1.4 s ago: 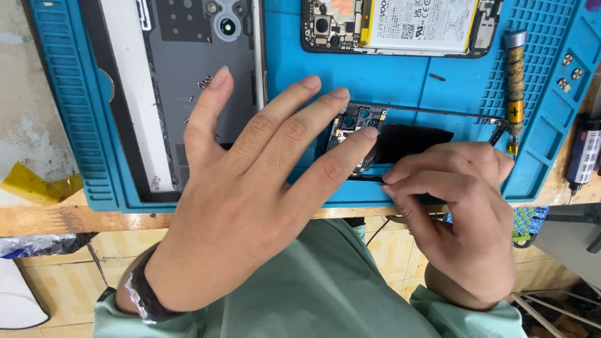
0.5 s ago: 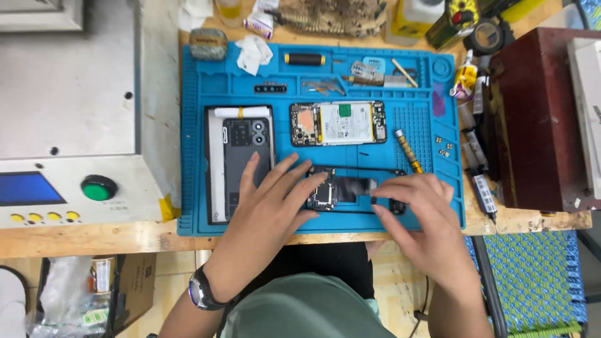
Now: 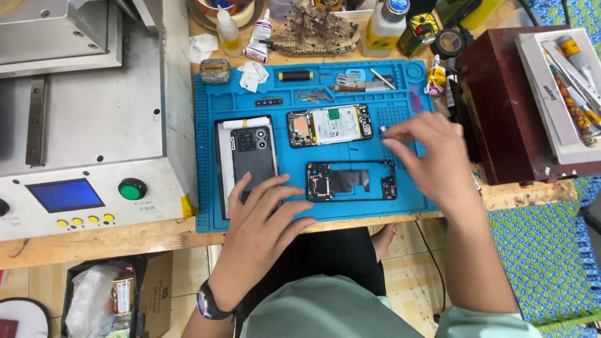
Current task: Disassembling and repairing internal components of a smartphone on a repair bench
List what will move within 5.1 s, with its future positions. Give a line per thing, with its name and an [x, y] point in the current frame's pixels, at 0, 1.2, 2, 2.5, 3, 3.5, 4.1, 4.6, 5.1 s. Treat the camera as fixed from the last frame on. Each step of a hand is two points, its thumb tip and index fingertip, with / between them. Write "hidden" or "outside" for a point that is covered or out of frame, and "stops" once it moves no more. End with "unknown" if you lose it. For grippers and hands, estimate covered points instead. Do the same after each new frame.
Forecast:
small black side button strip: [354, 149] [347, 160] [350, 188] [336, 159] stops
left hand: [310, 220]/[309, 208] [296, 176]/[295, 177] [294, 180]/[294, 175] [300, 180]/[295, 179] [302, 179]/[296, 179] [301, 174]/[298, 177] [303, 176]/[299, 175] [303, 179]/[300, 174] [309, 190]/[300, 175]
right hand: [386, 141]/[390, 140] [345, 164]/[346, 163] [347, 185]/[350, 182] [335, 154]/[334, 155] [333, 155]/[334, 156] [331, 154]/[335, 155] [330, 155]/[329, 154] [332, 154]/[334, 155] [334, 153]/[335, 156]

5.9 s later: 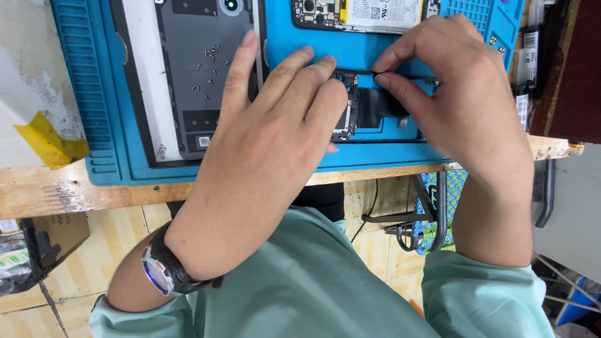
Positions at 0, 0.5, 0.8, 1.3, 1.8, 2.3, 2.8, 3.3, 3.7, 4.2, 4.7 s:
small black side button strip: [373, 73] [372, 74] [372, 72] [376, 72] [385, 81] [378, 83] [380, 80] [370, 78] [365, 76] [367, 77] [370, 77]
left hand: [323, 131]/[325, 105] [329, 135]/[323, 105] [329, 134]/[325, 106] [333, 138]/[324, 109] [335, 149]/[325, 115] [335, 149]/[328, 117] [331, 144]/[324, 121] [323, 108]/[319, 118] [321, 104]/[318, 115] [332, 109]/[319, 115] [323, 110]/[319, 114]
right hand: [380, 73]/[385, 68] [379, 73]/[390, 72] [381, 66]/[390, 71] [384, 65]/[389, 70] [390, 79]/[399, 76] [386, 80]/[395, 81] [384, 78]/[396, 78] [376, 69]/[387, 78] [373, 68]/[377, 65] [376, 66]/[378, 72] [376, 67]/[387, 72]

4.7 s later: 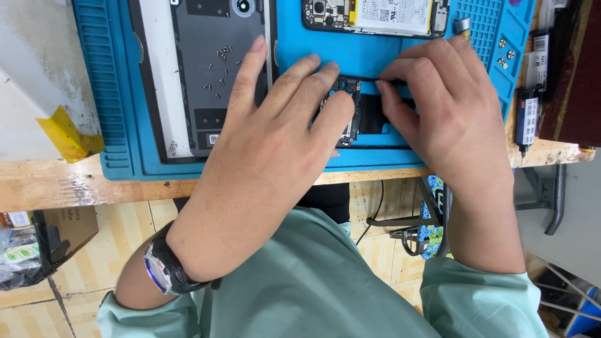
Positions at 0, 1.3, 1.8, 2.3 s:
left hand: [330, 113]/[327, 116] [334, 144]/[326, 120] [333, 152]/[328, 118] [338, 167]/[332, 139]
right hand: [383, 71]/[395, 76] [376, 72]/[395, 77] [402, 82]/[404, 77] [450, 104]/[441, 90]

